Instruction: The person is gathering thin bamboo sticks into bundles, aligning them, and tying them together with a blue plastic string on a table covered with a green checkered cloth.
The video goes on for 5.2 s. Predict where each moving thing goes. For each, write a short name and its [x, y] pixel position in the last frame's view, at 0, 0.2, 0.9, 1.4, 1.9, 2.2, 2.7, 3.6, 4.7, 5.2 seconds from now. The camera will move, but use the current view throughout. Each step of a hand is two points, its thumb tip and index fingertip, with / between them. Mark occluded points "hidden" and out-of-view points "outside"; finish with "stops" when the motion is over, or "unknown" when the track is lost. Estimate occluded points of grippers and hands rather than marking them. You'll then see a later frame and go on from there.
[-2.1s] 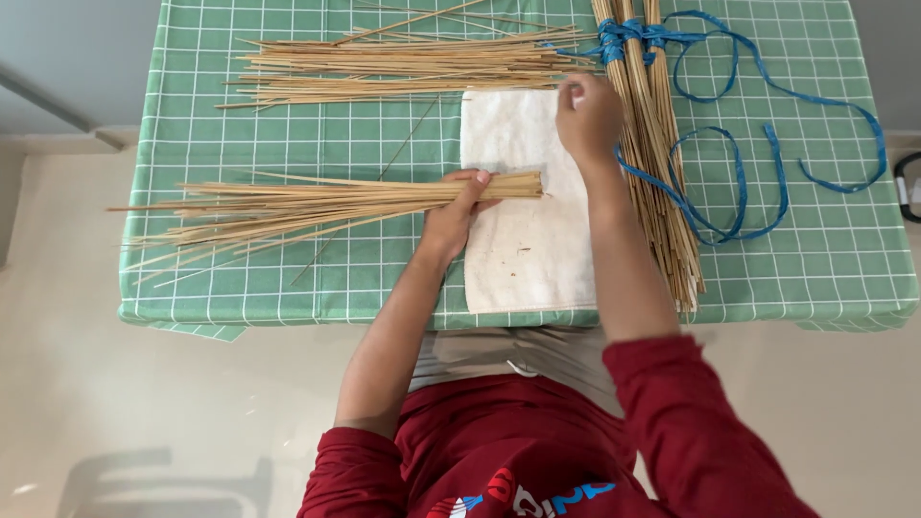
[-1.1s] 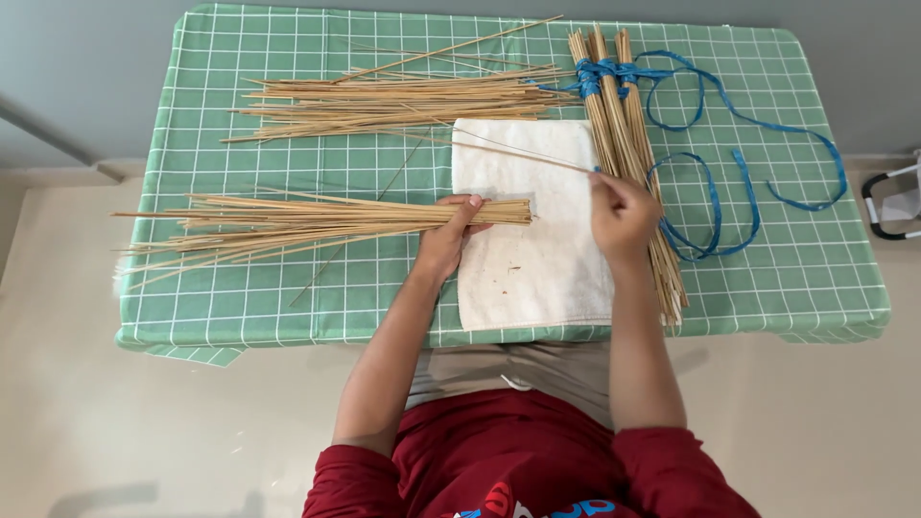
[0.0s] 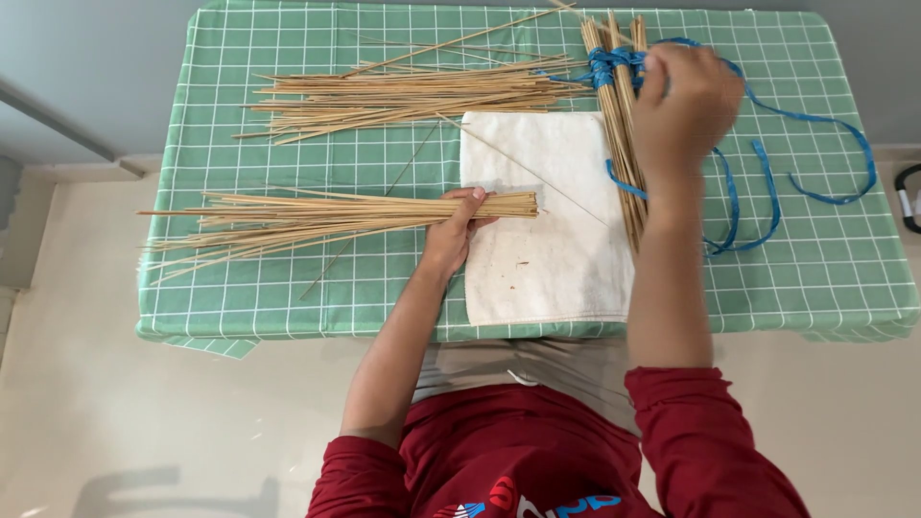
untied bundle of bamboo sticks: [353, 214] [354, 215] [354, 216] [365, 194] [349, 195] [353, 204] [361, 218] [354, 222] [359, 212] [375, 212]
long bamboo stick: [578, 13] [544, 39] [578, 87] [601, 120] [649, 128] [725, 117] [681, 195] [580, 204] [492, 204] hidden
left hand: [479, 192]/[478, 194] [480, 192]/[479, 194] [479, 193]/[477, 193] [490, 196]/[490, 206] [512, 206]/[511, 215] [512, 213]/[512, 221] [501, 208]/[504, 215] [476, 200]/[481, 209] [482, 192]/[487, 197] [495, 193]/[503, 202]
right hand: [657, 56]/[646, 56] [671, 95]/[661, 96] [739, 240]/[758, 213] [611, 206]/[608, 185] [593, 206]/[597, 196] [593, 179]/[602, 172] [524, 206]/[526, 199] [570, 203]/[575, 199] [649, 197]/[670, 182] [592, 204]/[611, 211]

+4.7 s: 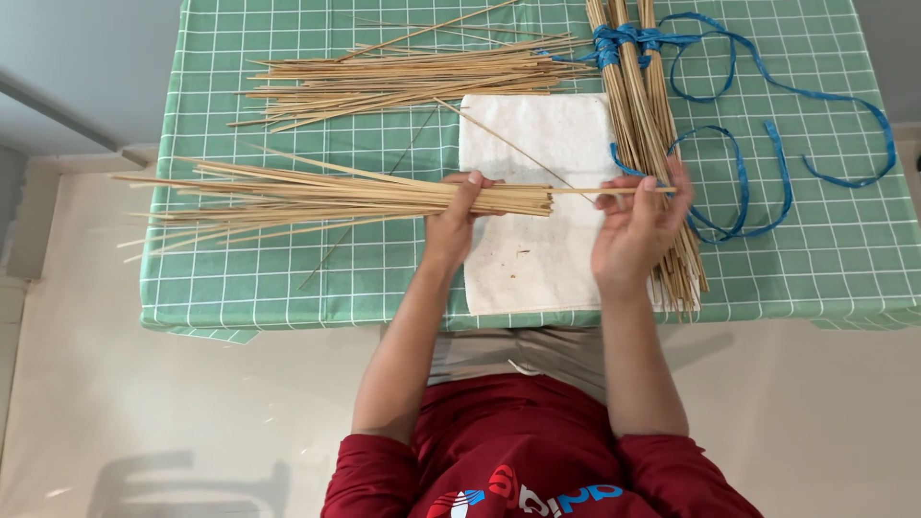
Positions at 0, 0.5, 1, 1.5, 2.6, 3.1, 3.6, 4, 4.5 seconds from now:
untied bundle of bamboo sticks: [353, 199] [369, 198] [368, 197] [367, 195] [327, 160] [317, 160] [349, 199] [363, 213] [381, 198]
left hand: [479, 176]/[484, 182] [492, 177]/[501, 186] [492, 171]/[501, 180] [515, 190]/[519, 199] [431, 152]/[429, 200] [435, 170]/[449, 210] [516, 247]/[527, 200] [519, 216]/[532, 217] [517, 198]/[524, 217]
right hand: [652, 180]/[675, 164] [592, 188]/[612, 195] [593, 205]/[570, 184] [570, 188]/[556, 153] [511, 224]/[530, 180] [507, 227]/[506, 224] [542, 216]/[540, 214] [546, 224]/[549, 212] [558, 229]/[566, 195]

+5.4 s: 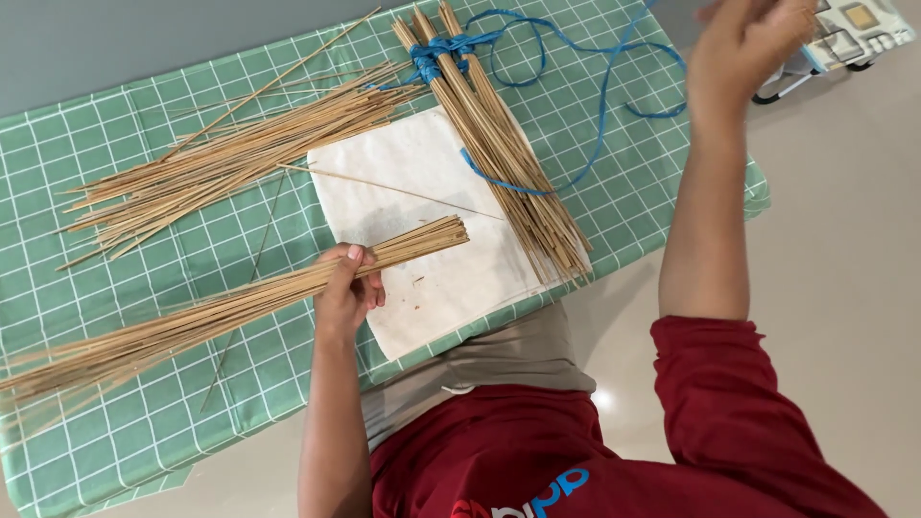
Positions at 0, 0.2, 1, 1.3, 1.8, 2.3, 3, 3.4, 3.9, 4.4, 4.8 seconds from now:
untied bundle of bamboo sticks: [245, 305] [240, 306] [243, 310] [228, 325] [189, 340] [194, 334] [236, 313] [218, 324] [192, 327] [149, 294] [215, 216]
blue plastic string: [604, 94] [603, 131] [401, 183] [404, 195] [372, 190] [376, 194] [385, 214] [379, 208] [371, 195] [371, 207] [449, 186]
left hand: [356, 250]/[371, 263] [355, 249]/[371, 262] [295, 240]/[336, 239] [305, 247]/[333, 252] [253, 263]/[280, 267] [245, 266]/[273, 269] [308, 259]/[333, 266] [295, 258]/[321, 266] [299, 243]/[323, 253] [347, 229]/[361, 249] [388, 243]/[380, 275]
right hand: outside outside [359, 278]/[346, 281] [369, 281]/[355, 284] [447, 222]/[461, 216] [420, 240]/[436, 261] [350, 221]/[345, 218] [390, 268]/[390, 263] [418, 220]/[436, 195] [406, 239]/[388, 207] [401, 294]/[394, 224]

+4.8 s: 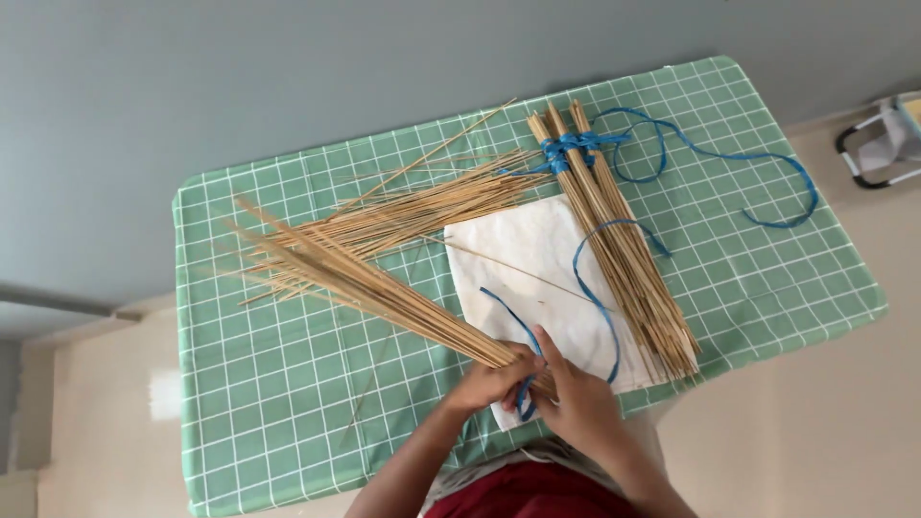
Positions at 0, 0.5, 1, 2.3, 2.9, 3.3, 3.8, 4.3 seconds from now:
untied bundle of bamboo sticks: [396, 302] [397, 318] [387, 334] [604, 212] [424, 257] [424, 260] [387, 288] [373, 315]
blue plastic string: [607, 319] [628, 347] [625, 351] [598, 301] [550, 338] [549, 338] [608, 331] [609, 342]
left hand: [545, 360]/[533, 386] [544, 346]/[544, 361] [542, 342]/[545, 350] [451, 357]/[450, 359] [521, 344]/[511, 326] [482, 336]/[463, 319] [509, 327]/[488, 303] [512, 333]/[492, 305]
right hand: [533, 393]/[540, 332] [550, 377]/[531, 319] [554, 374]/[534, 325] [600, 318]/[602, 284] [541, 369]/[543, 348] [548, 359]/[550, 343] [549, 361]/[542, 342] [540, 367]/[528, 349]

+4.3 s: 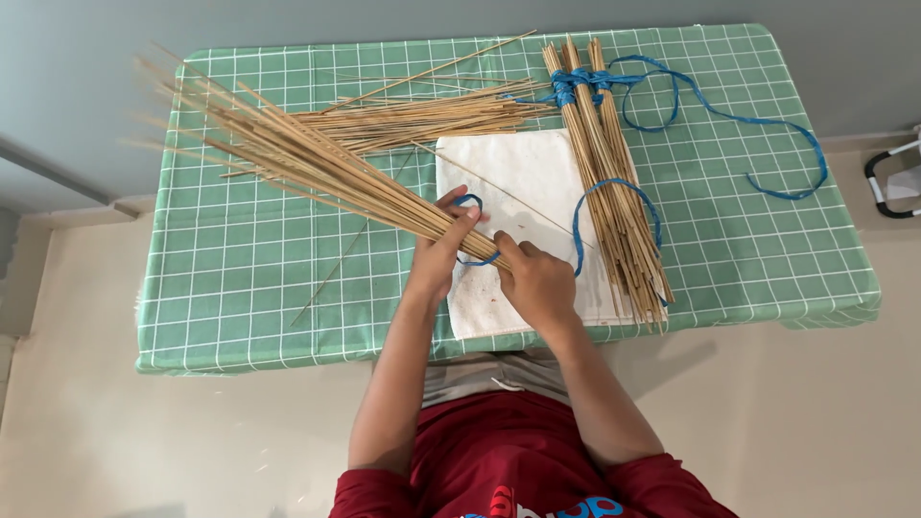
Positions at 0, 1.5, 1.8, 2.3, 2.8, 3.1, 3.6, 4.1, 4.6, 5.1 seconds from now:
untied bundle of bamboo sticks: [345, 176] [344, 210] [340, 213] [359, 214] [343, 229] [293, 254] [272, 266] [286, 267] [292, 270] [320, 260]
blue plastic string: [577, 245] [587, 234] [584, 237] [589, 159] [607, 129] [654, 165] [569, 232] [581, 236] [586, 225] [575, 211]
left hand: [479, 210]/[466, 191] [490, 233]/[500, 215] [480, 235]/[492, 242] [459, 219]/[474, 232] [426, 207]/[441, 217] [370, 205]/[385, 212] [345, 210]/[364, 215] [369, 218]/[380, 226] [379, 219]/[388, 227] [383, 221]/[395, 228]
right hand: [506, 265]/[496, 243] [510, 260]/[506, 238] [501, 251]/[493, 239] [594, 122]/[572, 127] [632, 127]/[619, 115] [680, 158]/[707, 147] [594, 192]/[618, 148] [548, 251]/[548, 237] [557, 243]/[553, 229] [606, 226]/[600, 222]

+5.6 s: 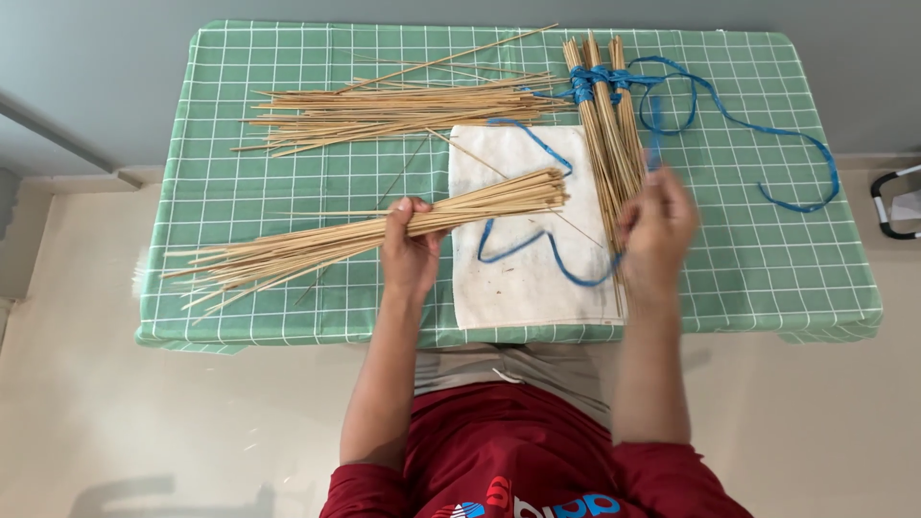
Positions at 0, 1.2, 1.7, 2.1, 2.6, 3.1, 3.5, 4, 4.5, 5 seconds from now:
untied bundle of bamboo sticks: [367, 235] [403, 233] [376, 243] [359, 263] [348, 292] [369, 261] [299, 250] [332, 213] [371, 141] [360, 203]
blue plastic string: [547, 237] [497, 211] [485, 218] [504, 226] [516, 249] [526, 216] [548, 156] [531, 168] [530, 176] [530, 176]
left hand: [405, 205]/[422, 210] [473, 208]/[485, 219] [462, 205]/[474, 218] [487, 213]/[500, 225] [511, 233]/[516, 253] [480, 215]/[497, 232] [392, 191]/[412, 203] [426, 213]/[439, 229] [517, 238]/[507, 242] [361, 171]/[377, 214]
right hand: [654, 177]/[638, 169] [513, 234]/[520, 199] [580, 238]/[558, 246] [511, 239]/[506, 247] [533, 254]/[525, 263] [526, 240]/[527, 250] [562, 235]/[560, 254] [575, 190]/[559, 193] [509, 278]/[508, 229] [508, 283]/[510, 270]

